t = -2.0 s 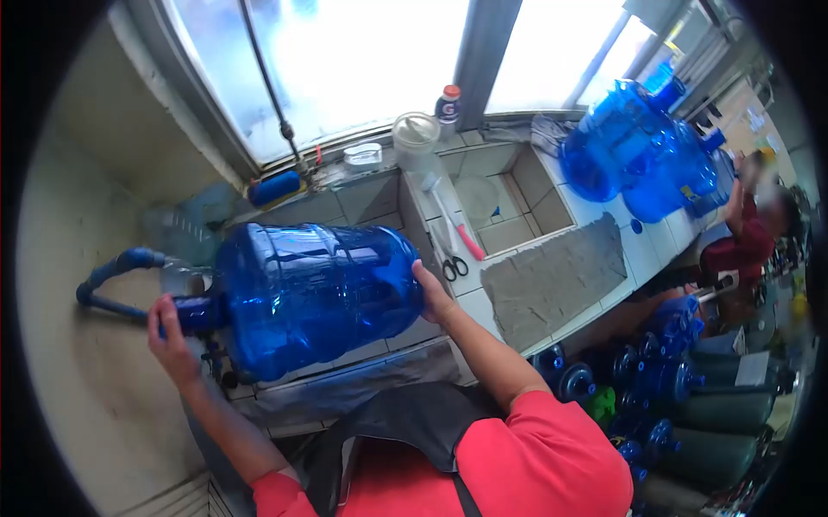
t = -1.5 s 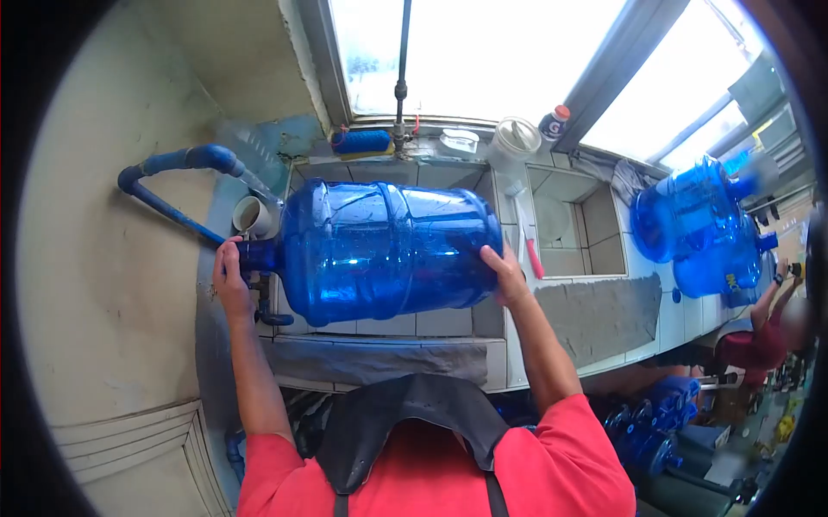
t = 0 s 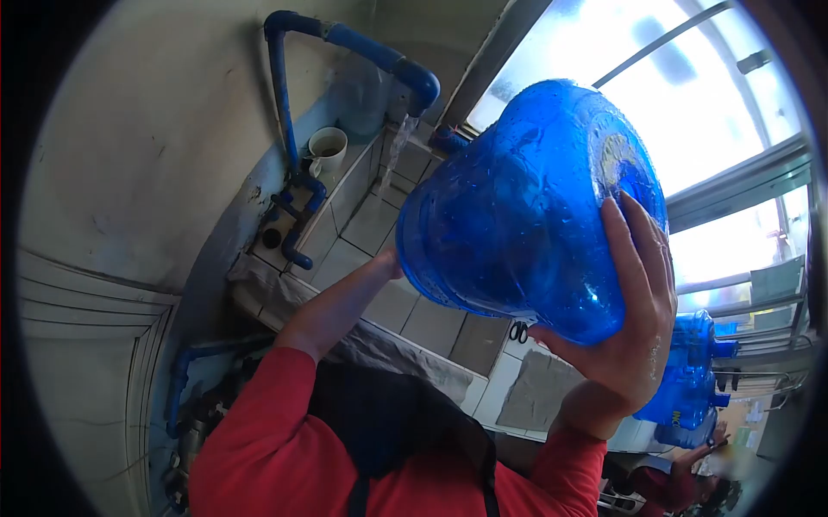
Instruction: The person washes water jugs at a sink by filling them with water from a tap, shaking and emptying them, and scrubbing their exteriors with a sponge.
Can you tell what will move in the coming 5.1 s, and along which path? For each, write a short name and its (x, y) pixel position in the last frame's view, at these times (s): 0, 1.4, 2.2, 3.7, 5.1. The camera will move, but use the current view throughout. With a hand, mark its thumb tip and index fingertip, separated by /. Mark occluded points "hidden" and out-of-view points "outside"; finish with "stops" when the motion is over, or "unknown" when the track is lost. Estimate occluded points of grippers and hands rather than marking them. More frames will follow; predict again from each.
blue water jug with yellow INCON lettering: (533, 217) (416, 225) (413, 210) (410, 209) (450, 266)
left hand: (440, 233)/(453, 225) (421, 174)/(396, 149) (400, 183)/(398, 156) (405, 180)/(400, 154) (345, 135)/(345, 138)
right hand: (554, 322)/(602, 208) (430, 336)/(439, 331) (433, 332)/(441, 327) (433, 332)/(440, 328) (516, 303)/(494, 287)

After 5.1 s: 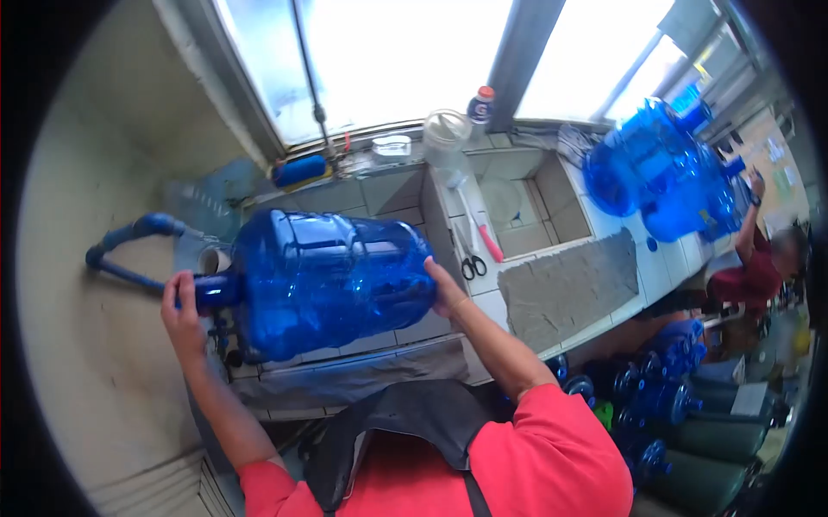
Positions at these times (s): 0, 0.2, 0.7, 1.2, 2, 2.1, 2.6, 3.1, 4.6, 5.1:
blue water jug with yellow INCON lettering: (330, 284) (324, 275) (331, 266) (361, 236) (354, 247) (351, 255) (353, 261) (379, 283) (296, 287) (279, 300)
left hand: (175, 281)/(183, 276) (165, 328)/(173, 313) (201, 323)/(207, 309) (290, 280)/(304, 268) (353, 281)/(363, 254) (355, 284)/(364, 257) (356, 270)/(371, 251) (348, 259)/(360, 239) (260, 238)/(244, 239) (250, 223)/(246, 223)
right hand: (430, 255)/(409, 255) (444, 257)/(433, 232) (438, 259)/(444, 213) (393, 300)/(424, 161) (342, 363)/(266, 254) (341, 366)/(259, 264) (355, 371)/(266, 298) (411, 424)/(351, 399) (350, 294)/(366, 252) (262, 264)/(276, 241)

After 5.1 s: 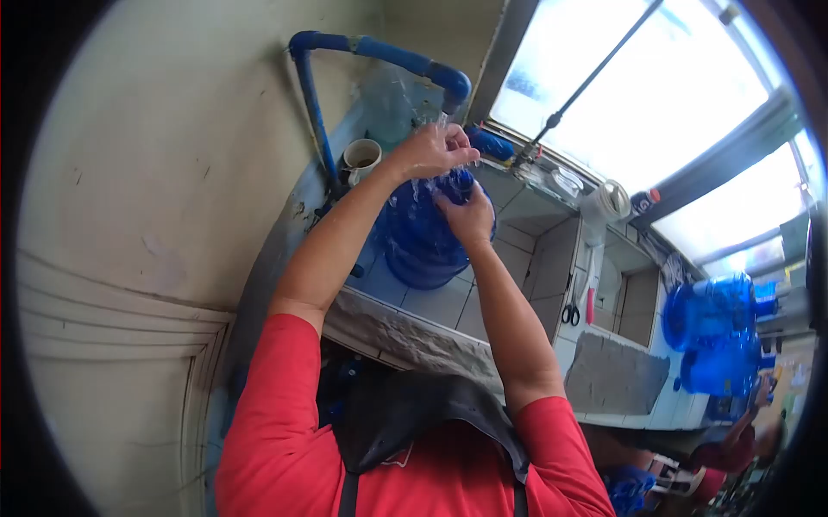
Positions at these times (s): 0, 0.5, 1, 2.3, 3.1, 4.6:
blue water jug with yellow INCON lettering: (424, 233) (499, 226) (503, 216) (459, 222) (464, 220) (465, 216)
left hand: (474, 157)/(461, 153) (396, 218)/(404, 234) (413, 183)/(435, 198) (448, 206)/(466, 176) (454, 171)/(440, 153) (453, 171)/(437, 155)
right hand: (438, 193)/(458, 184) (603, 236)/(593, 235) (596, 243)/(581, 229) (475, 255)/(501, 232) (490, 332)/(498, 327) (488, 334)/(494, 329)

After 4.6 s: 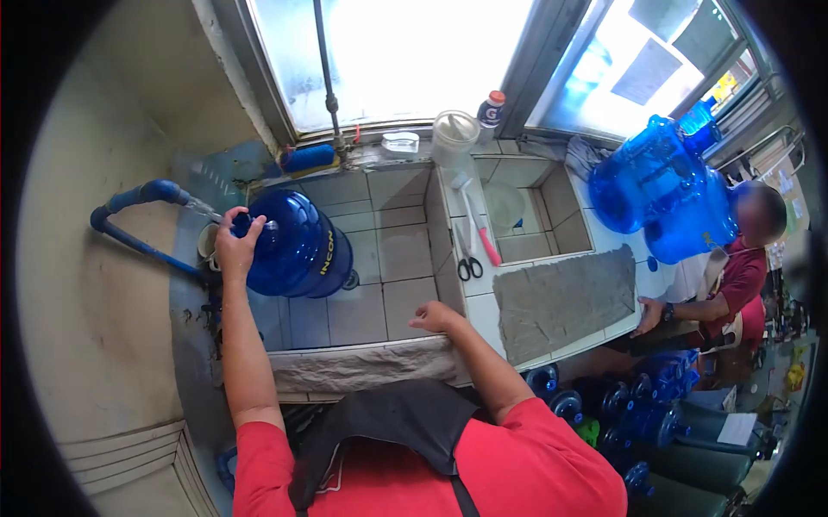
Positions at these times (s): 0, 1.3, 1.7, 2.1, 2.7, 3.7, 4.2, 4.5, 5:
blue water jug with yellow INCON lettering: (298, 246) (339, 260) (351, 246) (373, 220) (370, 190) (344, 238) (555, 261) (645, 267) (624, 253)
left hand: (260, 217)/(245, 212) (180, 284)/(193, 277) (201, 300)/(213, 287) (261, 284)/(277, 272) (310, 237)/(339, 224) (304, 240)/(312, 239) (464, 95)/(432, 90) (710, 199)/(698, 172) (707, 155)/(717, 138)
right hand: (409, 326)/(418, 316) (437, 241)/(422, 236) (438, 238)/(442, 203) (403, 244)/(437, 149) (323, 290)/(265, 161) (365, 398)/(328, 358) (541, 384)/(572, 371) (524, 425)/(532, 420) (510, 450)/(512, 454)

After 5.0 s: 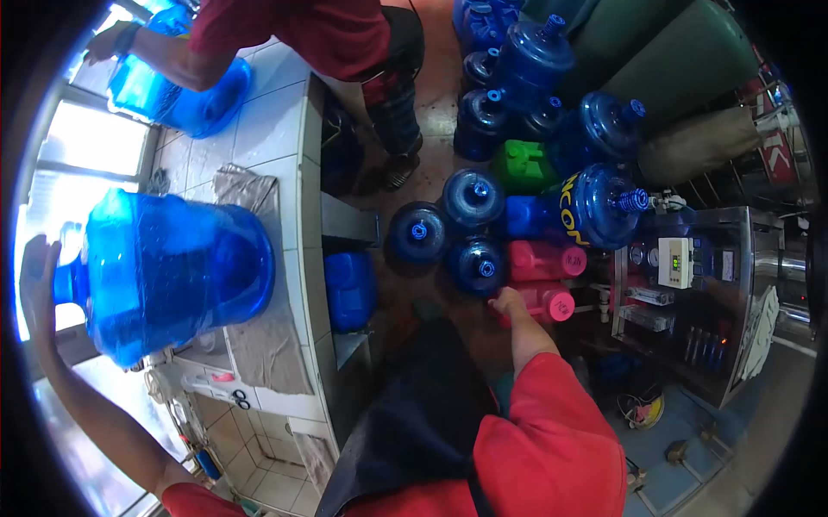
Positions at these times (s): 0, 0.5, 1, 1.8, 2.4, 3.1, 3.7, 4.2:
blue water jug with yellow INCON lettering: (175, 275) (179, 269) (156, 271) (167, 288) stops
blue water jug: (476, 265) (473, 262) (465, 287) outside (247, 511) (259, 493) (259, 480) (253, 472)
knife with pink handle: (213, 376) (213, 376) (213, 376) (213, 376) (210, 378) (207, 380) (215, 449) (266, 505)
right hand: (488, 304)/(500, 293) (467, 284)/(483, 259) (473, 295)/(477, 268) outside outside/(203, 516) (211, 378)/(206, 371) (214, 453)/(205, 445) (267, 514)/(254, 512)

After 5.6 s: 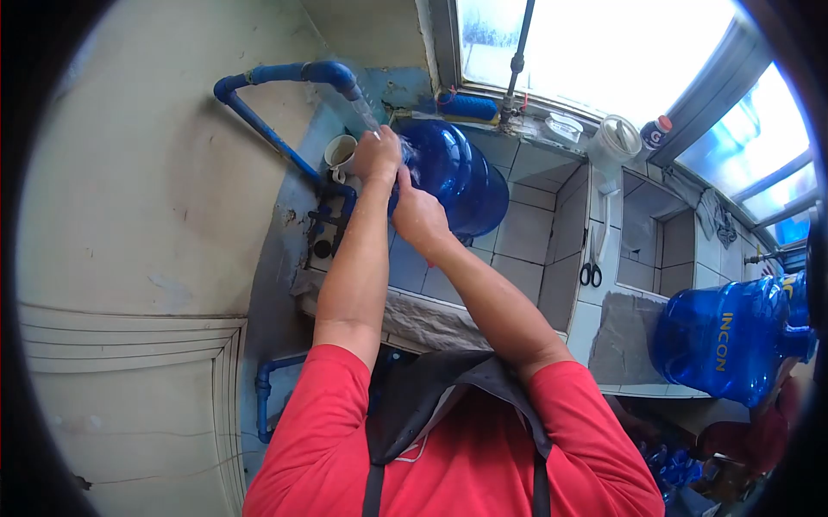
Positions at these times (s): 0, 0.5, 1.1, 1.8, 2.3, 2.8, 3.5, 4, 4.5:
blue water jug: (448, 181) (446, 179) (444, 183) (453, 199) (460, 226) (460, 238) (471, 234) (475, 243) (494, 224)
knife with pink handle: (417, 217) (420, 218) (428, 208) (437, 218) (486, 219) (509, 251) hidden hidden (624, 236)
blue plastic wrap: (404, 153) (405, 155) (402, 154) (407, 166) (425, 177) (454, 200) (464, 171) (508, 134) (440, 236)
left hand: (381, 126)/(378, 141) (386, 129)/(387, 140) (389, 134)/(384, 140) (395, 143)/(385, 151) (424, 162)/(413, 161) (460, 181)/(451, 174) (451, 144)/(441, 143) (493, 113)/(484, 102) (419, 206)/(421, 199)
right hand: (402, 209)/(406, 171) (408, 203)/(412, 165) (414, 193)/(410, 167) (421, 210)/(419, 171) (450, 197)/(433, 178) (457, 223)/(471, 185) (454, 212)/(492, 178) (443, 208)/(481, 179) (610, 245)/(613, 237)

